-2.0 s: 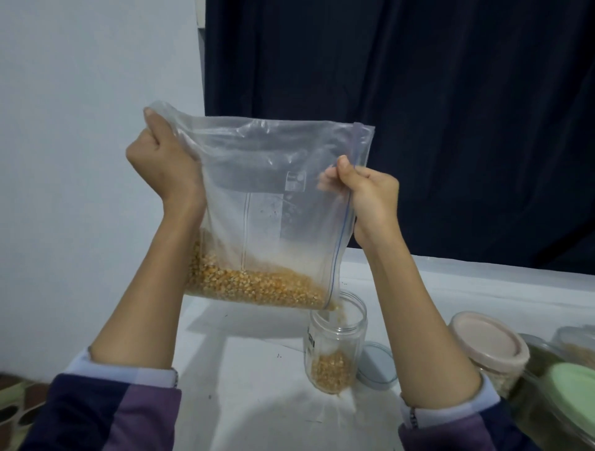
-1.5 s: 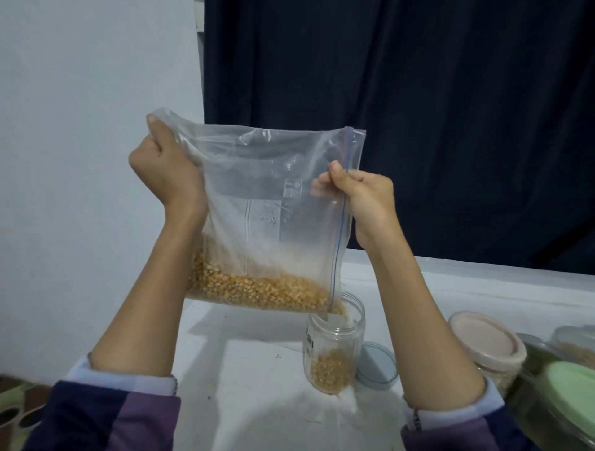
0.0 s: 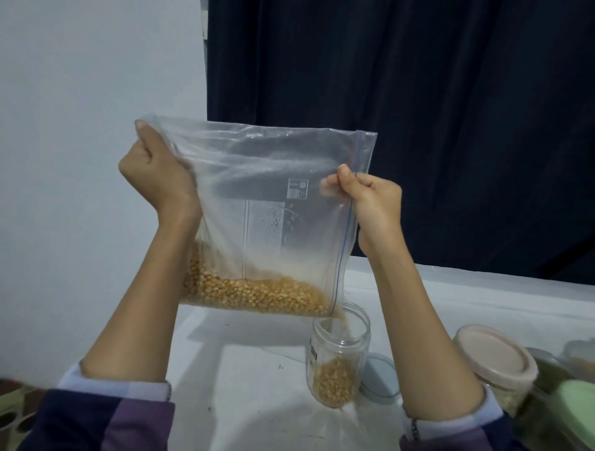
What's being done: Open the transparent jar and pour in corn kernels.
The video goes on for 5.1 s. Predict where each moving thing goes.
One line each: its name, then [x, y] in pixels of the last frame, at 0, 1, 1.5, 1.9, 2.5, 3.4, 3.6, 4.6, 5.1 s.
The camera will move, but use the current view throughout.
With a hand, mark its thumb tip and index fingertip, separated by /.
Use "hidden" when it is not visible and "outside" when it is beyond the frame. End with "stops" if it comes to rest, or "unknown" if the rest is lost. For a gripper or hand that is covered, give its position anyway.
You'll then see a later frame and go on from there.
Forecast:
left hand: [145, 124]/[155, 162] [145, 127]/[156, 164] [149, 126]/[159, 164] [145, 121]/[156, 161] [145, 119]/[155, 159] [143, 120]/[153, 160] [140, 122]/[148, 160] [154, 124]/[161, 161] [158, 121]/[165, 160]

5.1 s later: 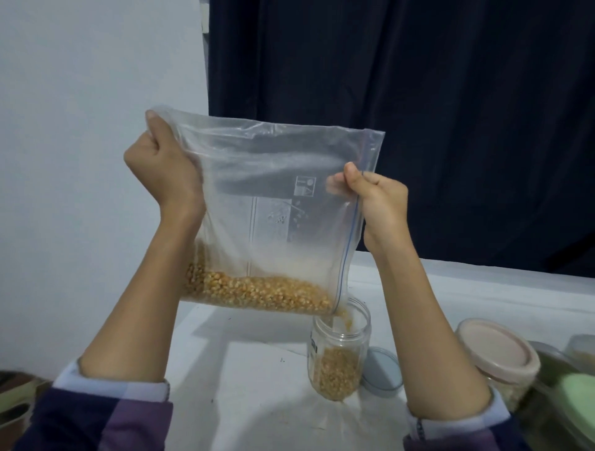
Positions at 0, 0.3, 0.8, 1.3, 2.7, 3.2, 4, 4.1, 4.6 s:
clear zip bag of corn kernels: [272, 216] [273, 218] [273, 216] [278, 220] [280, 230] [281, 222] stops
left hand: [155, 115]/[162, 153] [156, 113]/[166, 154] [157, 116]/[166, 155] [166, 124]/[175, 162] [171, 129]/[179, 168] stops
right hand: [344, 168]/[333, 178] [343, 167]/[334, 179] [343, 167]/[333, 179] [347, 171]/[338, 184] [345, 177]/[337, 189] [351, 174]/[341, 186] [346, 178]/[338, 190] stops

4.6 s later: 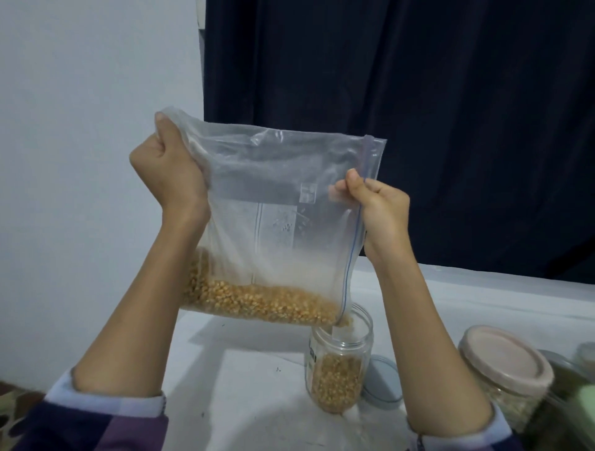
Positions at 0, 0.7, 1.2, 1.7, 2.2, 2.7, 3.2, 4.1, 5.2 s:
clear zip bag of corn kernels: [275, 225] [276, 229] [279, 222] [274, 207] [277, 204] [278, 206] [279, 208] [280, 213] [288, 228]
left hand: [161, 117]/[167, 157] [165, 118]/[169, 159] [163, 109]/[169, 151] [150, 84]/[158, 125] [158, 73]/[168, 114] [161, 77]/[169, 119] [161, 80]/[168, 123] [165, 86]/[172, 132] [205, 105]/[207, 155]
right hand: [346, 175]/[338, 186] [342, 177]/[334, 191] [350, 172]/[341, 185] [349, 157]/[341, 170] [354, 157]/[346, 169] [356, 158]/[347, 169] [355, 161]/[347, 172] [358, 165]/[347, 176] [366, 177]/[353, 191]

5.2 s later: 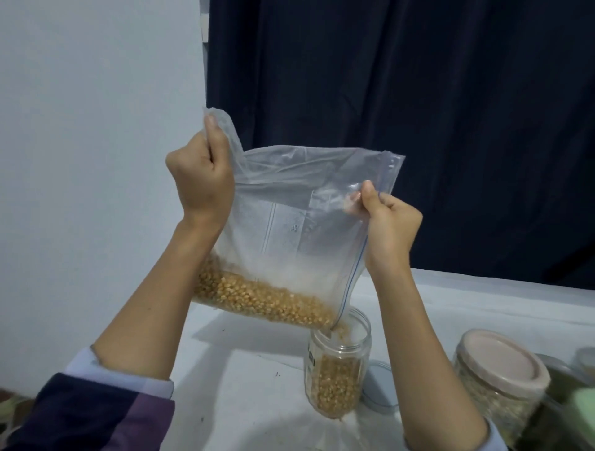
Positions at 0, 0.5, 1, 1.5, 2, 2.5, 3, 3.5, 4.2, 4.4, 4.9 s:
left hand: [208, 116]/[209, 163] [204, 119]/[212, 167] [206, 121]/[212, 171] [180, 122]/[190, 165] [184, 119]/[192, 162] [186, 120]/[192, 162] [188, 124]/[196, 166] [190, 122]/[195, 166] [193, 124]/[198, 168] [193, 124]/[198, 168] [191, 132]/[195, 173]
right hand: [363, 184]/[350, 197] [368, 182]/[354, 196] [368, 185]/[357, 200] [364, 185]/[353, 199] [366, 187]/[356, 197] [363, 192]/[352, 202] [370, 196]/[358, 207] [366, 195]/[355, 205] stops

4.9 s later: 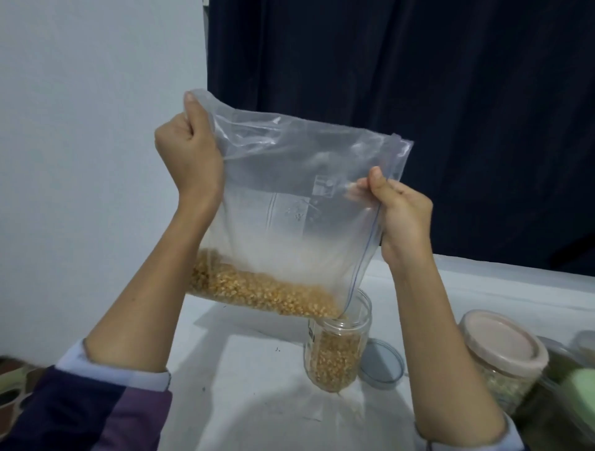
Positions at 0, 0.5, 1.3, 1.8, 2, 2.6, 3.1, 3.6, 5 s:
clear zip bag of corn kernels: [290, 214] [298, 215] [293, 217] [296, 214] [298, 213] [302, 208] [307, 201] [313, 197] [307, 191]
left hand: [191, 97]/[195, 141] [200, 97]/[203, 141] [207, 89]/[210, 135] [207, 84]/[209, 131] [209, 80]/[213, 128] [207, 77]/[212, 128] [211, 63]/[220, 111] [223, 53]/[228, 102] [240, 28]/[243, 82]
right hand: [369, 172]/[359, 182] [376, 173]/[367, 184] [370, 176]/[359, 187] [375, 173]/[366, 184] [378, 170]/[368, 180] [377, 163]/[366, 173] [385, 156]/[376, 166] [396, 159]/[383, 169] [395, 162]/[383, 170]

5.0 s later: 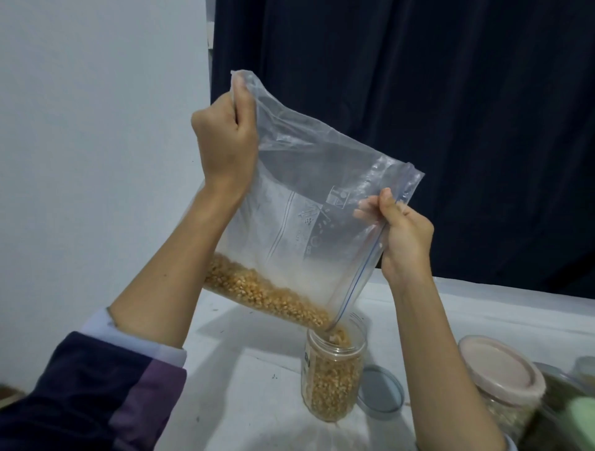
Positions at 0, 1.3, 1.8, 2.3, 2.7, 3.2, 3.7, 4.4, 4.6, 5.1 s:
clear zip bag of corn kernels: [299, 219] [291, 221] [283, 223] [281, 226] [276, 239] [278, 236] [289, 231] [289, 227] [289, 226] [293, 225]
left hand: [238, 78]/[239, 125] [215, 88]/[220, 136] [206, 90]/[210, 138] [218, 135]/[210, 146] [220, 206]/[199, 150] [212, 196]/[214, 204] [229, 168]/[241, 189] [229, 162]/[236, 189] stops
right hand: [383, 191]/[372, 199] [374, 188]/[361, 197] [368, 186]/[356, 195] [373, 197]/[355, 210] [350, 250]/[349, 224] [357, 237]/[353, 227] [369, 231]/[363, 225] [368, 225]/[363, 218] [369, 223]/[363, 216] [371, 221]/[366, 213]

